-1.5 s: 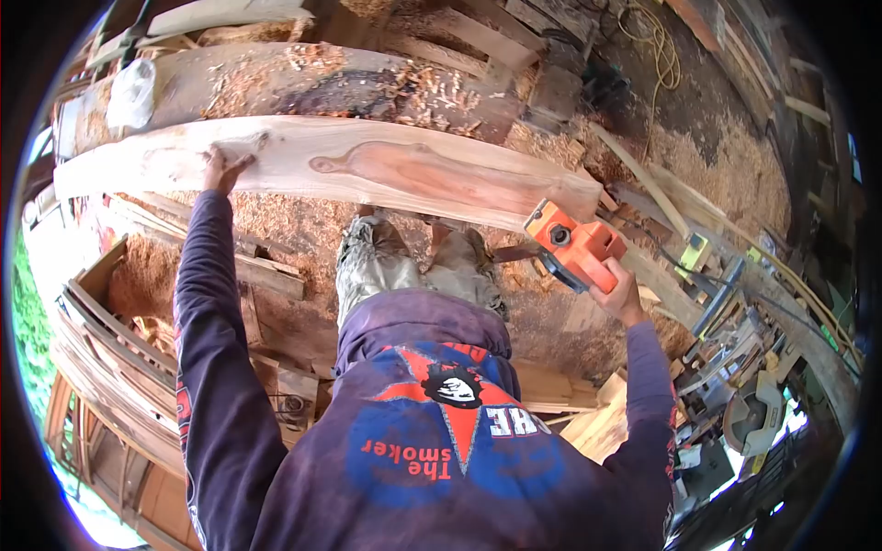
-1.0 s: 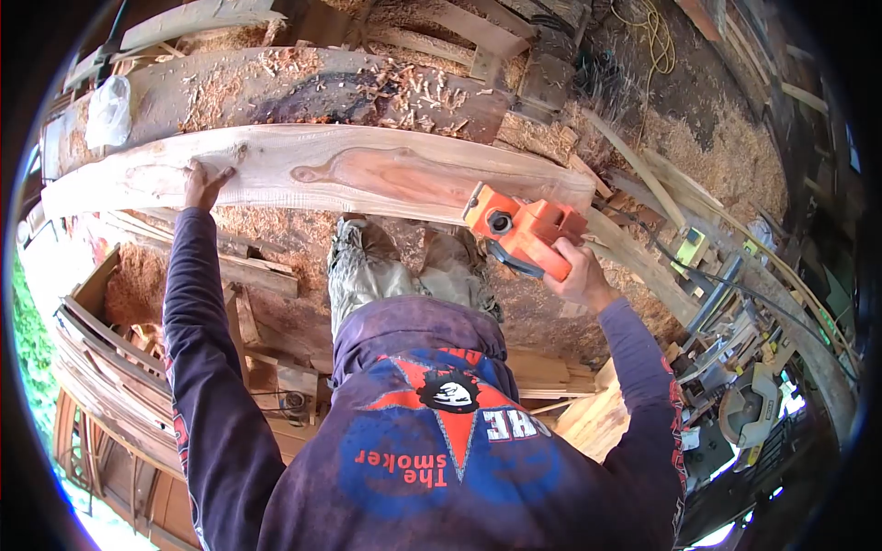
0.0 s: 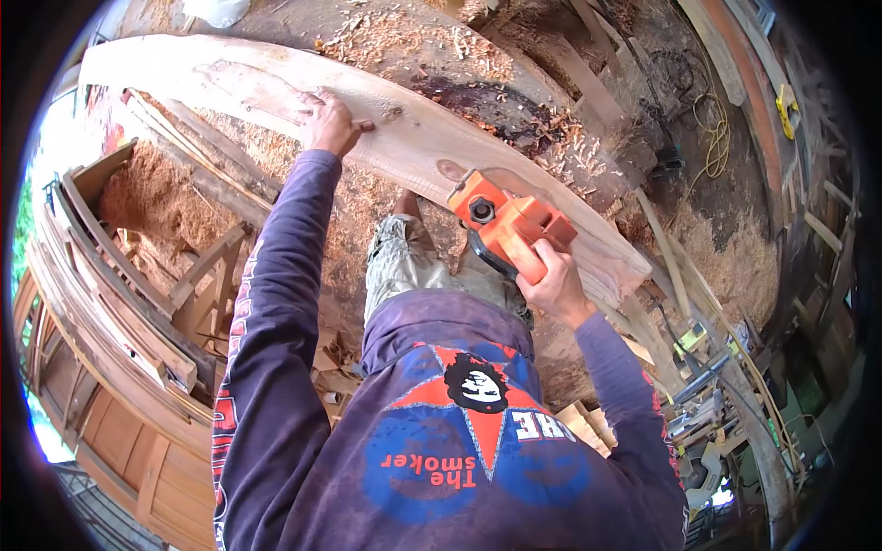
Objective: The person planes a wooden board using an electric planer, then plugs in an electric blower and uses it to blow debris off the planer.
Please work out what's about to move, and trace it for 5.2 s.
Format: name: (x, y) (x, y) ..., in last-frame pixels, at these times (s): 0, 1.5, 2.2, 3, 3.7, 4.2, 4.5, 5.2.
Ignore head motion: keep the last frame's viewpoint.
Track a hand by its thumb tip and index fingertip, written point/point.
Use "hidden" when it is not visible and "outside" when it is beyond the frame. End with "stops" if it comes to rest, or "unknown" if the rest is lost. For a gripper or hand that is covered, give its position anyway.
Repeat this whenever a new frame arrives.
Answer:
orange electric planer: (514, 227) (625, 338) (618, 357) (517, 258) (397, 155) (485, 207) (500, 211) (428, 157)
left hand: (364, 122)/(311, 91) (518, 240)/(522, 196) (334, 180)/(313, 163) (151, 91)/(164, 97) (181, 80)/(188, 84) (190, 79)/(196, 83) (205, 79)/(210, 85) (244, 81)/(244, 90)
right hand: (523, 269)/(533, 254) (620, 360)/(626, 355) (611, 381)/(615, 378) (516, 293)/(528, 280) (403, 198)/(413, 187) (495, 252)/(507, 241) (509, 254)/(522, 248) (445, 200)/(455, 190)

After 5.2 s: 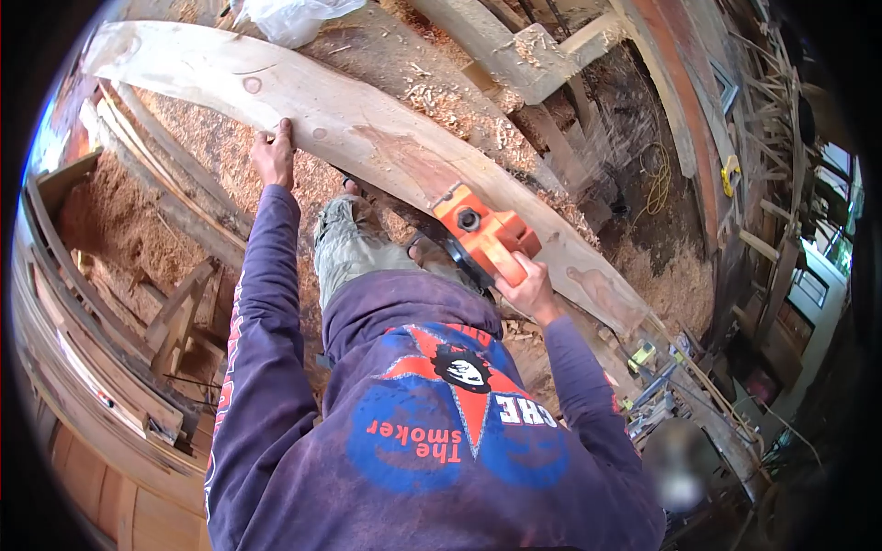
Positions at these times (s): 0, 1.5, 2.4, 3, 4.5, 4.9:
orange electric planer: (487, 238) (557, 278) (497, 230) (449, 197) (500, 413) (440, 424)
left hand: (284, 121)/(278, 129) (543, 274)/(555, 256) (471, 218)/(487, 201) (416, 189)/(431, 166) (521, 300)/(546, 278) (513, 301)/(545, 287)
right hand: (500, 274)/(508, 267) (562, 307)/(566, 296) (497, 266)/(505, 255) (447, 236)/(457, 225) (492, 423)/(497, 421) (438, 428)/(439, 431)

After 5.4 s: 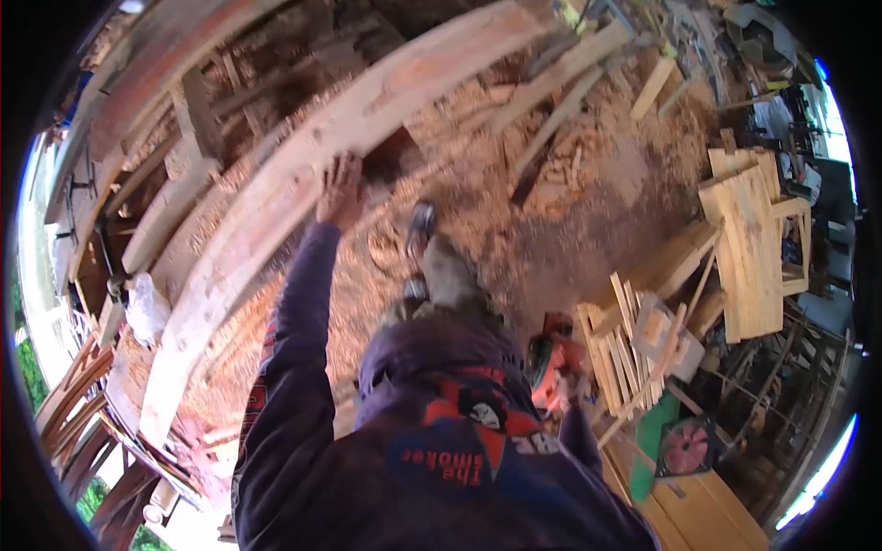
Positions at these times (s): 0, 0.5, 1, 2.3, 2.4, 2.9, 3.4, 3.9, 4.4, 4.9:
orange electric planer: (554, 362) (600, 329) (643, 257) (602, 248) (603, 250) (600, 246) (596, 236) (594, 229) (605, 232) (611, 229)
left hand: (364, 188)/(355, 158) (412, 239)/(407, 219) (617, 218)/(614, 230) (571, 200)/(578, 203) (577, 203)/(584, 208) (573, 199)/(579, 206) (573, 193)/(577, 199) (570, 187)/(573, 194) (568, 188)/(574, 193) (570, 182)/(578, 184)
right hand: (555, 369)/(557, 374) (594, 339)/(602, 331) (632, 283)/(637, 273) (574, 269)/(577, 261) (572, 272)/(575, 265) (569, 275)/(570, 273) (561, 273)/(566, 265) (559, 275)/(560, 264) (574, 260)/(577, 250) (595, 245)/(598, 240)

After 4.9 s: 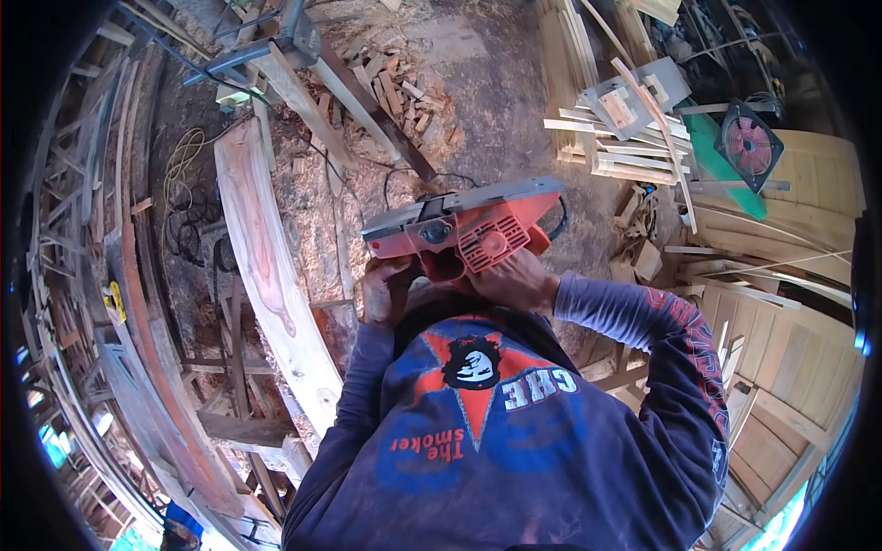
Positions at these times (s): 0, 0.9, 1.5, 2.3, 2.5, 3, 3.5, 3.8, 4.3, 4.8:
orange electric planer: (466, 230) (451, 226) (454, 222) (452, 222) (451, 222) (453, 218) (468, 199) (531, 178) (562, 151) (633, 70)
left hand: (400, 259)/(408, 238) (394, 257)/(405, 239) (396, 256)/(405, 245) (398, 259)/(408, 245) (395, 260)/(405, 250) (399, 243)/(409, 237) (433, 214)/(440, 213) (500, 184)/(501, 181) (526, 161)/(525, 161) (528, 155)/(526, 174)
right hand: (468, 269)/(467, 257) (476, 278)/(482, 270) (481, 273)/(473, 259) (484, 276)/(476, 260) (478, 272)/(468, 253) (484, 277)/(472, 255) (502, 250)/(483, 224) (555, 225)/(540, 196) (586, 198)/(567, 164) (644, 86)/(630, 73)

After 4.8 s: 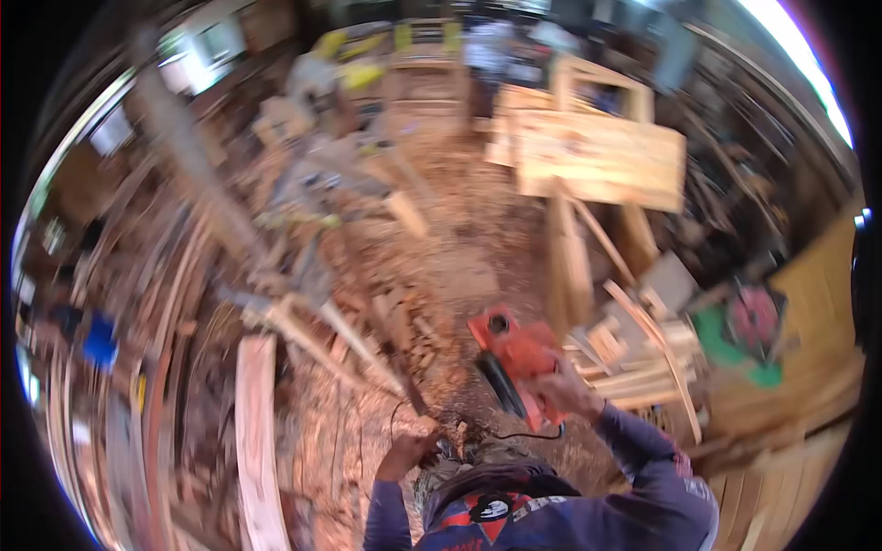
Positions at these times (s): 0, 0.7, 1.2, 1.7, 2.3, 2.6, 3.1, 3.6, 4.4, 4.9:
orange electric planer: (520, 364) (718, 317) (651, 271) (530, 152) (459, 180) (470, 156) (474, 137) (444, 102) (358, 68) (324, 91)
blue electric blower: hidden hidden hidden (604, 101) (604, 101) (604, 101) (604, 97) (582, 74) (450, 64) (407, 54)
left hand: (437, 435)/(440, 448) (478, 367)/(477, 367) (517, 268)/(516, 257) (525, 158)/(518, 149) (456, 169)/(452, 169) (460, 143)/(457, 144) (469, 127)/(466, 126) (439, 94)/(438, 94) (357, 63)/(355, 63) (321, 85)/(318, 86)
right hand: (524, 382)/(519, 366) (738, 301)/(737, 297) (659, 242)/(659, 240) (524, 138)/(521, 140) (596, 95)/(601, 98) (609, 95)/(611, 97) (609, 91)/(612, 97) (573, 75)/(575, 79) (455, 57)/(454, 59) (412, 47)/(411, 50)

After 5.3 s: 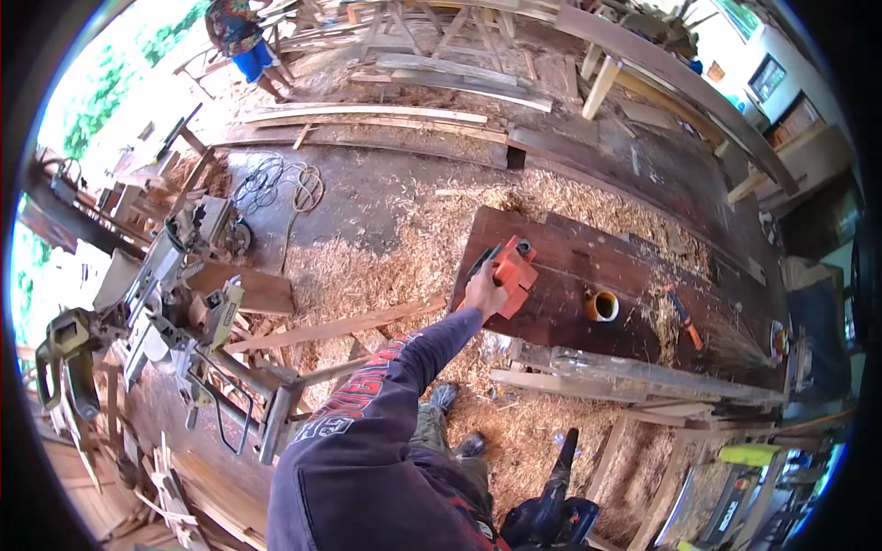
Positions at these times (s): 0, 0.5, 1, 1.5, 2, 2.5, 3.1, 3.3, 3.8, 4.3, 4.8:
blue electric blower: (551, 515) (539, 461) (332, 544) outside outside outside outside outside outside outside outside
left hand: (508, 281)/(495, 264) (520, 442)/(512, 437) (338, 543)/(343, 541) outside outside outside outside outside outside outside outside
right hand: (557, 534)/(567, 519) (546, 493)/(559, 475) outside outside/(287, 545) outside (253, 521)/(256, 522) (298, 550)/(298, 547) outside outside (368, 507)/(370, 509) (222, 458)/(210, 449)

